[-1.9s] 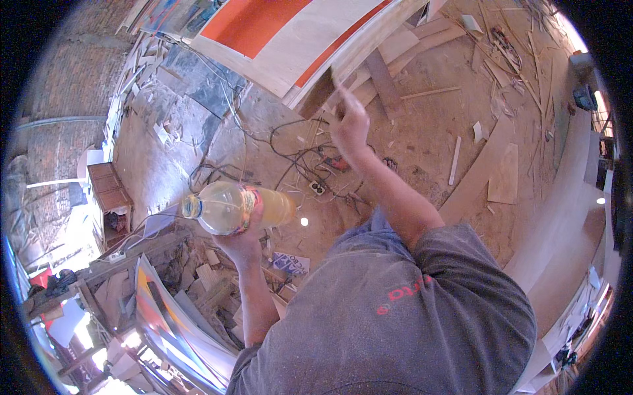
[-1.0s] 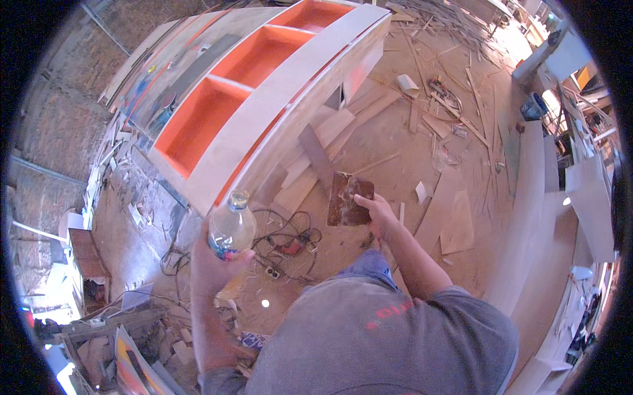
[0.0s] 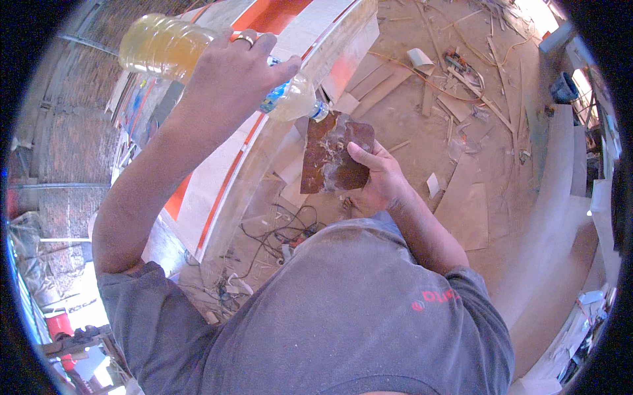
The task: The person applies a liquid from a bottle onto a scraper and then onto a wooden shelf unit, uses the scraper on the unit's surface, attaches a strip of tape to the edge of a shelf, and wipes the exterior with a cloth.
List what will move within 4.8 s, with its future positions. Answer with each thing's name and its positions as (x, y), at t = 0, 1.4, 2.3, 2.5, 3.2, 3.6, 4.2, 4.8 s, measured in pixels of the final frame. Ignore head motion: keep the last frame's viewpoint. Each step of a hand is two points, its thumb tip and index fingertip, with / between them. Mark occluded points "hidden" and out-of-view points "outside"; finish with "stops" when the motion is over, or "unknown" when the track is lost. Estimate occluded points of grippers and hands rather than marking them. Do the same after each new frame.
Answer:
plastic bottle of yellow glue: (223, 67) (270, 29) (237, 98) (241, 100) (285, 73) (328, 86) (341, 93) (345, 91)
flat brown scraper: (335, 154) (371, 64) (333, 90) (335, 85) (402, 56) (375, 24) (381, 11) (381, 31)
left hand: (253, 75)/(291, 54) (271, 29)/(301, 12) (241, 119)/(237, 76) (249, 118)/(244, 77) (306, 77)/(267, 71) (348, 88)/(306, 84) (359, 96)/(318, 93) (364, 91)/(327, 92)
right hand: (351, 142)/(340, 130) (380, 50)/(362, 53) (341, 69)/(326, 70) (344, 61)/(325, 63) (404, 53)/(404, 49) (371, 30)/(374, 20) (384, 20)/(379, 9) (390, 40)/(380, 32)

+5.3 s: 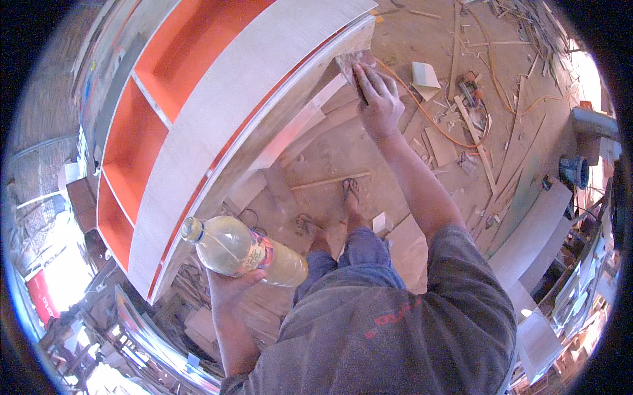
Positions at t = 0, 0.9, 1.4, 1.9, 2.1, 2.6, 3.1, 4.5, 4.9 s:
plastic bottle of yellow glue: (247, 253) (229, 264) (223, 268) (217, 275) (214, 280) (206, 284) (196, 296) (192, 309) (190, 308)
flat brown scraper: (356, 69) (326, 102) (319, 104) (306, 117) (297, 123) (290, 149) (273, 154) (247, 171) (239, 197)
left hand: (261, 273)/(228, 233) (242, 283)/(216, 244) (236, 287)/(211, 251) (230, 290)/(206, 260) (228, 293)/(202, 266) (217, 298)/(191, 270) (208, 310)/(184, 281) (203, 320)/(181, 299) (199, 319)/(178, 299)
right hand: (363, 88)/(356, 66) (328, 121)/(326, 97) (322, 120)/(317, 104) (320, 139)/(308, 117) (305, 141)/(294, 123) (304, 168)/(294, 148) (285, 174)/(273, 154) (255, 186)/(243, 170) (244, 209)/(234, 200)

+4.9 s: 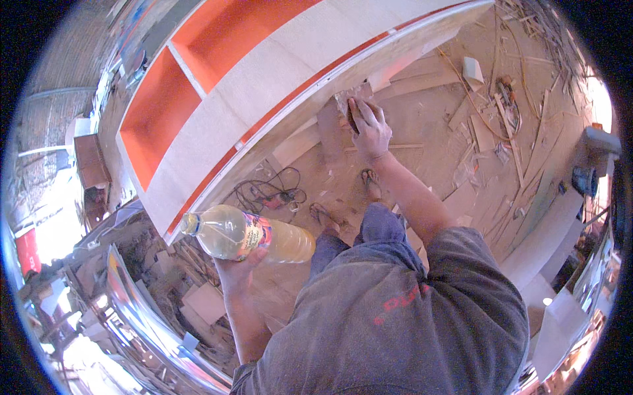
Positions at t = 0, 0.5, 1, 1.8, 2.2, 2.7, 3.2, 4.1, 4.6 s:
plastic bottle of yellow glue: (249, 235) (216, 250) (204, 257) (198, 263) (200, 266) (210, 270) (198, 270) (181, 276) (178, 283)
flat brown scraper: (353, 101) (357, 91) (350, 94) (315, 117) (323, 113) (307, 144) (320, 113) (282, 155) (283, 165)
left hand: (263, 250)/(228, 222) (228, 265)/(200, 234) (214, 271)/(189, 240) (208, 277)/(185, 247) (211, 279)/(184, 253) (222, 283)/(193, 257) (209, 283)/(180, 255) (188, 288)/(165, 263) (187, 294)/(162, 269)
right hand: (352, 118)/(349, 101) (357, 110)/(361, 86) (354, 114)/(353, 91) (306, 131)/(322, 110) (322, 135)/(322, 108) (311, 159)/(299, 147) (310, 128)/(322, 109) (290, 169)/(281, 154) (288, 178)/(286, 162)

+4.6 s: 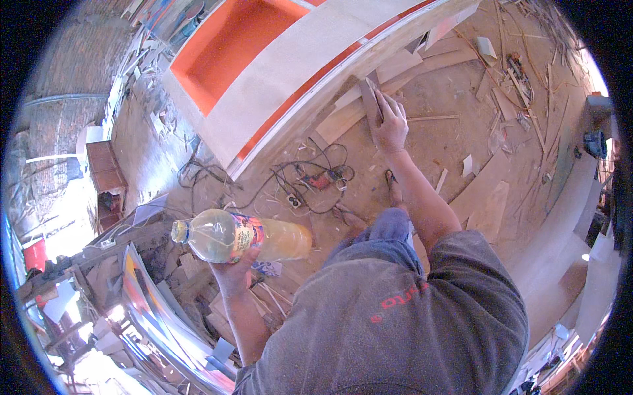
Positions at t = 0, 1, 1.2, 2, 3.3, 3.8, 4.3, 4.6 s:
plastic bottle of yellow glue: (242, 237) (229, 251) (226, 252) (225, 256) (224, 262) stops
flat brown scraper: (373, 95) (343, 111) (337, 122) (318, 135) (307, 146) (287, 167) (296, 144) (277, 169)
left hand: (258, 250)/(217, 221) (240, 262)/(208, 238) (237, 263)/(207, 237) (237, 268)/(206, 242) (235, 273)/(207, 248) (236, 275)/(206, 251) (233, 270)/(207, 249) (232, 271)/(202, 251)
right hand: (378, 110)/(377, 90) (349, 125)/(341, 105) (341, 138)/(331, 123) (318, 154)/(320, 129) (316, 164)/(309, 142) (294, 187)/(284, 167) (303, 166)/(302, 145) (283, 181)/(276, 161)

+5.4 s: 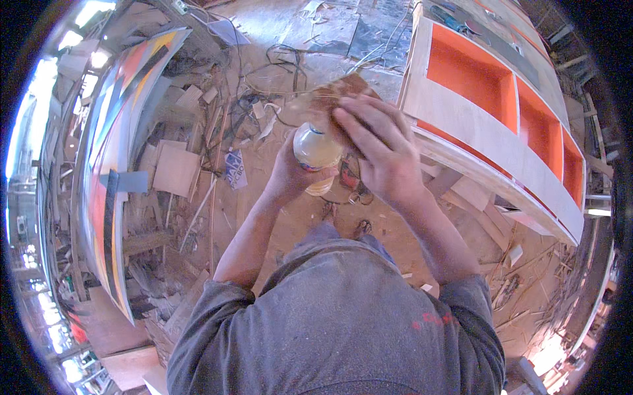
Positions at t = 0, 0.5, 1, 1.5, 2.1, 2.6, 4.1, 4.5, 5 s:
plastic bottle of yellow glue: (318, 154) (258, 163) (216, 100) (252, 48) outside outside outside outside outside
flat brown scraper: (324, 107) (240, 122) (206, 82) (222, 45) outside outside outside stops
left hand: (333, 170)/(313, 132) (282, 166)/(263, 139) (226, 103)/(219, 91) (246, 53)/(239, 45) outside outside outside outside outside
right hand: (352, 143)/(336, 115) (273, 165)/(241, 130) (316, 94)/(320, 78) (268, 14)/(258, 26) outside outside outside outside outside

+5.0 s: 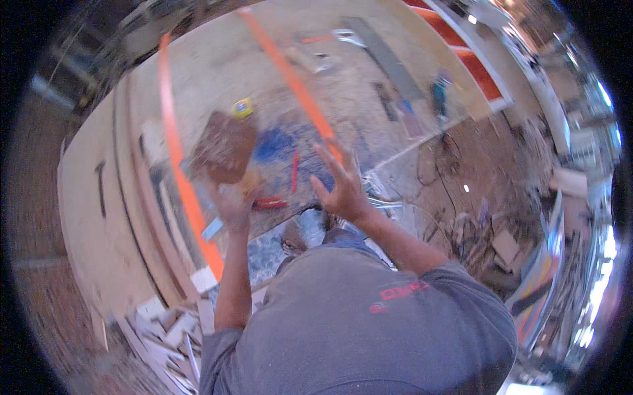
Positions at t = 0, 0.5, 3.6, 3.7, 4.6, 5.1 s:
left hand: (260, 187)/(217, 173) (299, 227)/(296, 231) unknown
right hand: (321, 180)/(321, 147) (387, 218)/(388, 212) (597, 247)/(594, 236) (565, 231)/(556, 225) (278, 372)/(279, 366) outside

